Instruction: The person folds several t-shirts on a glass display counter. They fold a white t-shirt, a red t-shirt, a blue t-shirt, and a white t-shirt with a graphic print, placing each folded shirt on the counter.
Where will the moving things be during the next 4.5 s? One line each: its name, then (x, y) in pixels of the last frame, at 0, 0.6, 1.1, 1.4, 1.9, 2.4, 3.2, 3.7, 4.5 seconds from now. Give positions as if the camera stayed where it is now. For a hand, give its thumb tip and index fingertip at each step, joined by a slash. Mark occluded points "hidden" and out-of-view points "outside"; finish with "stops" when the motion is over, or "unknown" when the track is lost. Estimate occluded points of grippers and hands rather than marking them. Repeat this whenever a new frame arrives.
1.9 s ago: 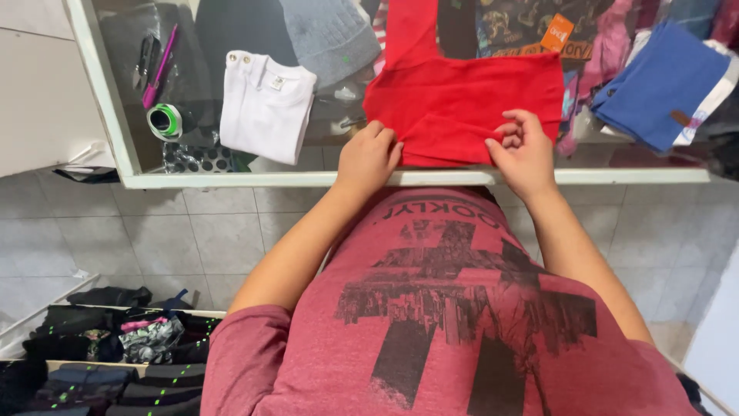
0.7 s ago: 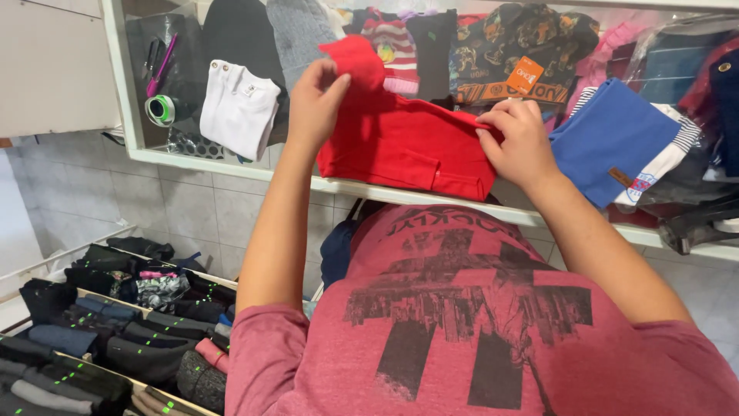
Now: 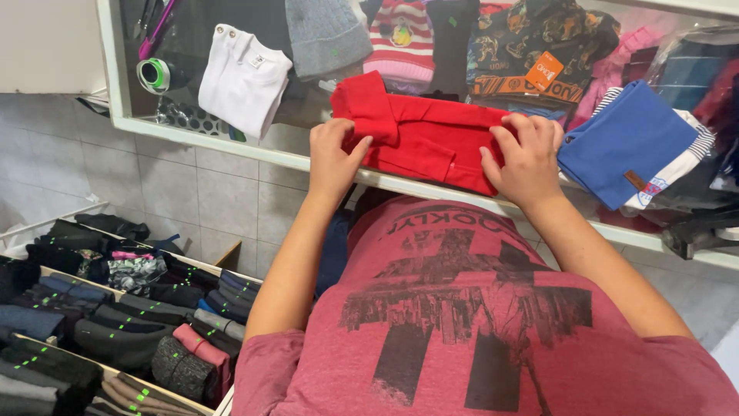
red baby shirt: (423, 139) (414, 135) (400, 136) (405, 135) (418, 135) (428, 143) (423, 142) (420, 146) (402, 140)
left hand: (371, 137)/(355, 127) (361, 140)/(355, 130) (359, 167)/(357, 164) (341, 140)/(354, 117) (358, 125)/(363, 97) (403, 147)/(404, 122) (470, 220)/(479, 179) (471, 201)/(471, 198) (410, 180)/(417, 176)
right hand: (485, 146)/(493, 129) (448, 140)/(463, 118) (384, 172)/(415, 120) (407, 175)/(435, 141) (464, 159)/(474, 153) (487, 147)/(495, 132) (503, 171)/(507, 152) (524, 185)/(511, 167) (497, 163)/(466, 146)

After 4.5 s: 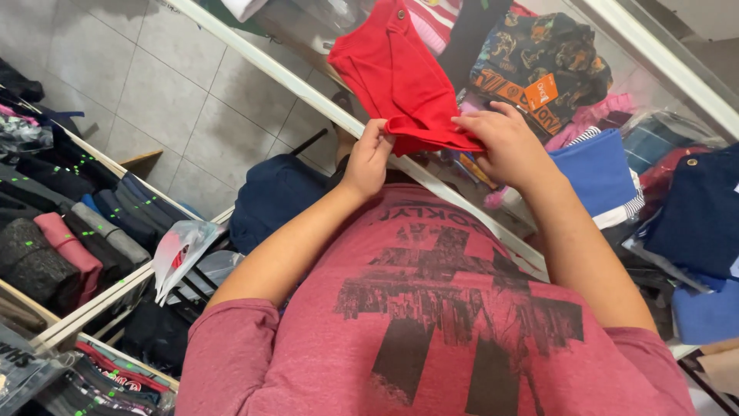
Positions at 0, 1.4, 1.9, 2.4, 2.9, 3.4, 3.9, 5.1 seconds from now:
red baby shirt: (398, 87) outside outside outside outside outside outside outside
left hand: (390, 132)/(398, 131) (338, 76)/(343, 70) (333, 59)/(321, 43) (342, 66)/(333, 57) (335, 79)/(338, 48) (311, 47)/(313, 25) (307, 38)/(307, 20) outside
right hand: (476, 151)/(457, 120) (408, 33)/(410, 7) (370, 60)/(384, 34) (345, 106)/(370, 58) (385, 88)/(379, 68) (382, 72)/(389, 42) (364, 64)/(399, 42) (358, 62)/(394, 33)

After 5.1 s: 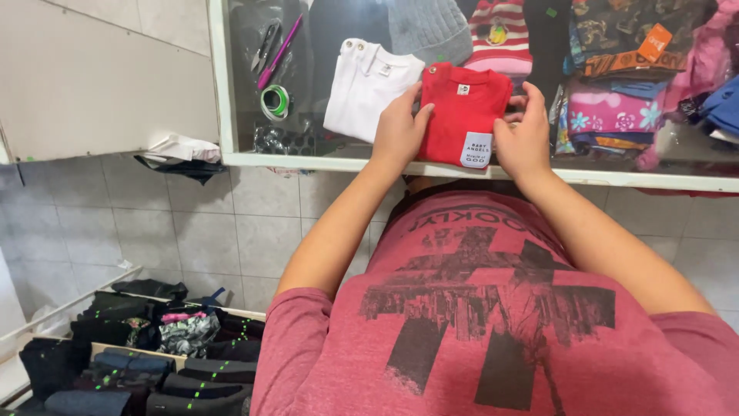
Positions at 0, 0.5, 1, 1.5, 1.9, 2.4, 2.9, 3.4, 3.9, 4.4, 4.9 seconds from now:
red baby shirt: (462, 116) (487, 95) (487, 95) (487, 95) (487, 95) (450, 86) (434, 87) (408, 67) (387, 89) stops
plain white baby shirt with shoulder snaps: (369, 92) (380, 102) (359, 129) (429, 122) (460, 115) (461, 117) (387, 110) (353, 99) (343, 104) stops
blue baby shirt with elbow patches: (723, 106) (723, 106) (723, 106) (723, 106) (723, 106) (723, 106) (723, 106) (723, 106) (723, 106) outside outside
left hand: (434, 106)/(423, 83) (365, 105)/(336, 81) (352, 136)/(337, 117) (407, 121)/(402, 105) (434, 109)/(431, 98) (438, 114)/(418, 97) (356, 118)/(343, 105) (407, 145)/(394, 117) (495, 135)/(489, 112) (713, 133)/(713, 103) outside/(733, 115)
right hand: (501, 124)/(525, 86) (442, 147)/(437, 139) (410, 137)/(411, 132) (451, 115)/(448, 96) (486, 123)/(494, 100) (488, 127)/(507, 106) (416, 116)/(426, 96) (471, 140)/(471, 123) (733, 168)/outside outside outside

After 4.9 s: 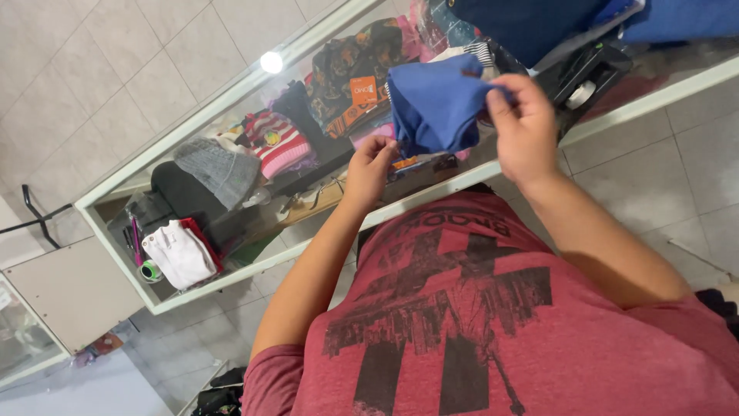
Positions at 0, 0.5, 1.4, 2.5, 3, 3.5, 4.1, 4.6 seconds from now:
blue baby shirt with elbow patches: (436, 106) (470, 41) (264, 200) (328, 179) (285, 182) (180, 211) (302, 197) (296, 195)
left hand: (393, 144)/(395, 146) (298, 187)/(312, 186) (192, 260)/(177, 246) (238, 191)/(212, 174) (91, 209)/(89, 208) outside (219, 321)/(220, 303) (195, 278)/(185, 270)
right hand: (496, 91)/(492, 81) (372, 173)/(368, 165) (288, 250)/(282, 243) (337, 199)/(350, 183) (287, 185)/(287, 172) (201, 234)/(210, 227) (348, 243)/(342, 234) (345, 234)/(338, 229)

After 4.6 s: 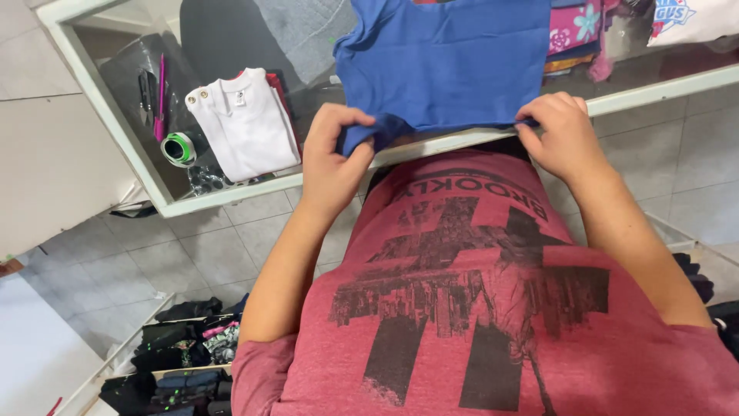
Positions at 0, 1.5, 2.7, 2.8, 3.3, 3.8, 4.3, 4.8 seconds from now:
blue baby shirt with elbow patches: (445, 67) (450, 66) (425, 84) (421, 82) (416, 84) (440, 70) stops
left hand: (369, 139)/(372, 121) (369, 130)/(361, 112) (368, 139)/(358, 130) (369, 140)/(357, 127) (368, 141)/(358, 130) (378, 150)/(365, 128) (391, 137)/(376, 121) (413, 106)/(409, 100)
right hand: (521, 127)/(519, 118) (523, 108)/(522, 96) (390, 19)/(405, 24) (382, 9)/(398, 26) (442, 60)/(456, 35) (494, 110)/(496, 88) (501, 103)/(501, 82) (505, 101)/(505, 85)

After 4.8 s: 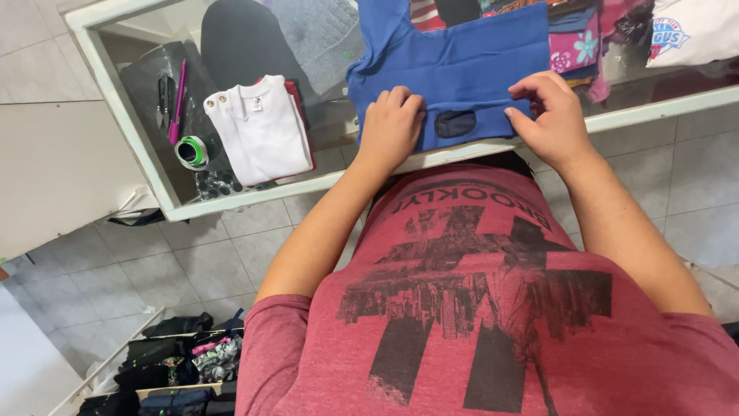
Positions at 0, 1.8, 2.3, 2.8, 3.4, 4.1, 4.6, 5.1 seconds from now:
blue baby shirt with elbow patches: (453, 79) (455, 86) (452, 77) (448, 93) (464, 94) (452, 98) (450, 99) (459, 106)
right hand: (512, 110)/(512, 95) (530, 17)/(534, 3) (535, 45)/(530, 41) (538, 86)/(523, 69) (512, 76)/(516, 62) (476, 135)/(452, 113) (502, 122)/(499, 95) (523, 75)/(532, 51)

